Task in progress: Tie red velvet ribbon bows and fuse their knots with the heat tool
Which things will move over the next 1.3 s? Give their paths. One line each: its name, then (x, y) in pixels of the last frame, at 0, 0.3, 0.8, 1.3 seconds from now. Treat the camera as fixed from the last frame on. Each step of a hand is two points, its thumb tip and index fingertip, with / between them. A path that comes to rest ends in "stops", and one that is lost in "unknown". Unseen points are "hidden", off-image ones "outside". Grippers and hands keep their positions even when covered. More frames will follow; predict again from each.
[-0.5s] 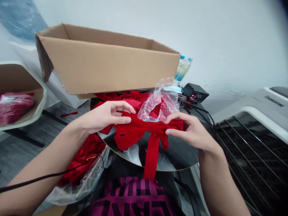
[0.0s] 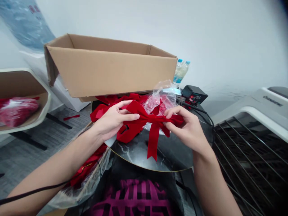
red velvet ribbon bow: (152, 119) (150, 122) (147, 123) (140, 122)
left hand: (141, 115)/(137, 102) (143, 114)/(138, 105) (143, 110)/(138, 103) (137, 126)/(132, 108)
right hand: (164, 122)/(167, 119) (162, 123)/(158, 114) (156, 121)/(155, 121) (146, 126)/(146, 118)

